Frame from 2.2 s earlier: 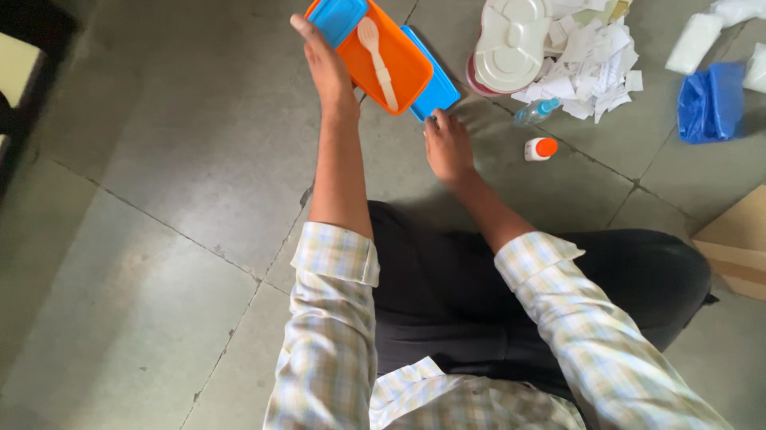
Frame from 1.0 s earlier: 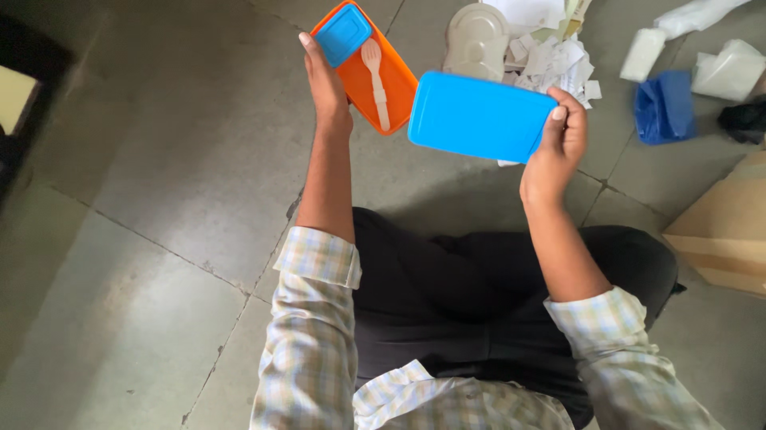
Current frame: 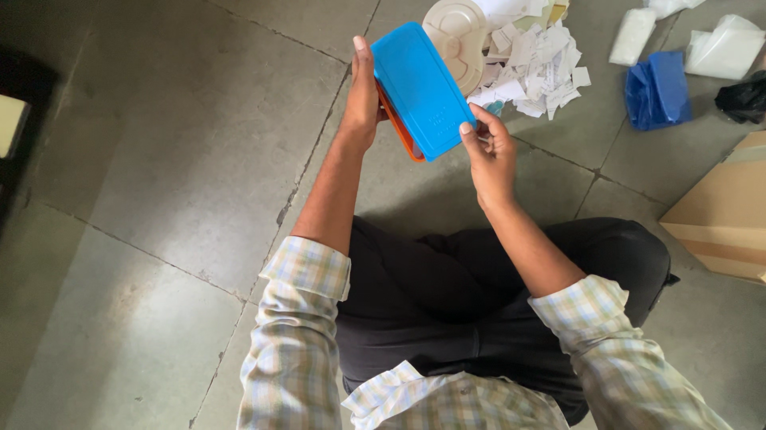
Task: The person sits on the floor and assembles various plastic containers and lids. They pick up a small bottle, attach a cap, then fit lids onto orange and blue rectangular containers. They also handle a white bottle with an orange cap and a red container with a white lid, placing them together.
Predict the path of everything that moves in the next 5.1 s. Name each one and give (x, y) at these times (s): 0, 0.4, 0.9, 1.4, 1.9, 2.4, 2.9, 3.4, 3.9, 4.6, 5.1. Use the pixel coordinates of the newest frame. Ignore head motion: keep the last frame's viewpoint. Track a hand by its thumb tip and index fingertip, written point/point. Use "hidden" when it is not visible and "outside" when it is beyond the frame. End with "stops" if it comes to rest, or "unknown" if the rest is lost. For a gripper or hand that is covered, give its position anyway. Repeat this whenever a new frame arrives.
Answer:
orange rectangular lunch box: (401, 119) (421, 104) hidden hidden hidden hidden hidden hidden hidden hidden hidden
blue rectangular lid: (423, 91) (406, 94) (406, 88) (409, 92) (412, 89) (414, 89) (434, 134) (455, 155) (422, 114) (402, 101) (360, 129)
left hand: (360, 46)/(372, 45) (365, 47)/(366, 47) (366, 50)/(359, 34) (370, 56)/(363, 39) (368, 63)/(358, 46) (366, 65)/(359, 54) (426, 69)/(427, 70) (461, 87)/(463, 95) (386, 44)/(403, 63) (353, 39)/(377, 62) (332, 93)/(333, 80)
right hand: (463, 126)/(468, 107) (444, 140)/(449, 119) (448, 138)/(445, 117) (446, 139)/(447, 116) (429, 142)/(418, 144) (419, 153)/(425, 137) (496, 106)/(467, 98) (509, 110)/(486, 99) (438, 141)/(434, 143) (426, 148)/(420, 159) (383, 157)/(382, 164)

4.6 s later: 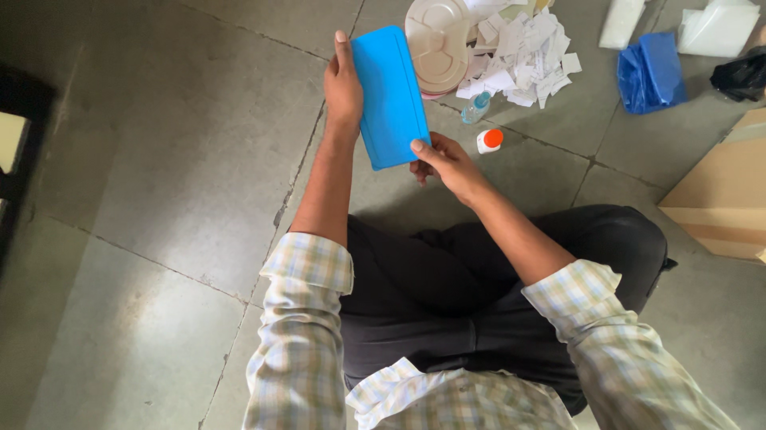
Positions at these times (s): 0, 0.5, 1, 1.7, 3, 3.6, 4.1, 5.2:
blue rectangular lid: (389, 98) (353, 129) (328, 98) (341, 139) stops
red container with white lid: (437, 44) (437, 44) (437, 44) (434, 43) (314, 50) stops
small container with pink lid: hidden hidden hidden hidden (440, 45) (409, 76) (335, 107) (345, 105)
small clear bottle with blue cap: (476, 107) (476, 107) (476, 107) (476, 107) (476, 107) (476, 107) (476, 107) (438, 97)
left hand: (339, 39)/(365, 62) (323, 95)/(324, 82) (311, 103)/(297, 80) (331, 68)/(324, 59) (266, 44)/(246, 39) (316, 67)/(321, 85) (304, 110)/(301, 127) (312, 69)/(319, 45)
right hand: (416, 144)/(411, 156) (377, 156)/(376, 163) (340, 126)/(345, 138) (443, 78)/(434, 92) (412, 78)/(408, 93) (434, 83)/(441, 98) (368, 97)/(377, 98) (440, 100)/(446, 80)

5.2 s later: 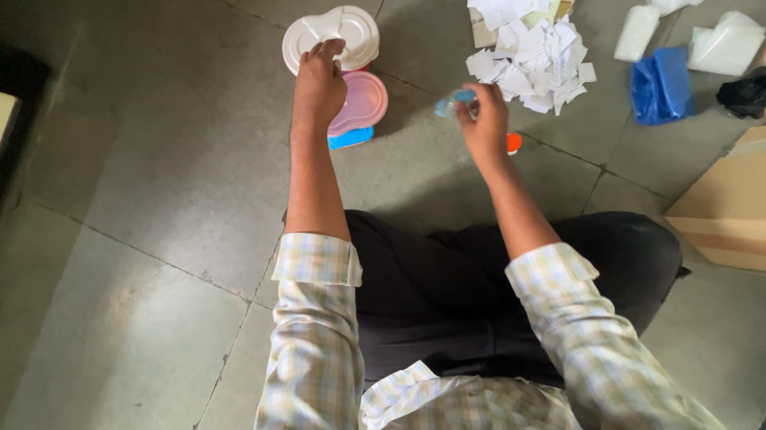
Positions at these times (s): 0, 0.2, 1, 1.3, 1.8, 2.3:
small clear bottle with blue cap: (455, 103) (412, 91) (402, 87) stops
white bottle with orange cap: (512, 145) (512, 145) (474, 142) (459, 141) (394, 124) (408, 126)
left hand: (333, 68)/(342, 44) (333, 69)/(341, 46) (338, 56)/(344, 41) (350, 69)/(359, 56) (347, 68)/(355, 57) (370, 57)/(375, 47)
right hand: (457, 105)/(466, 87) (408, 95)/(413, 76) (480, 135)/(495, 121) (458, 145)/(465, 125) (392, 135)/(399, 112) (471, 124)/(488, 102)

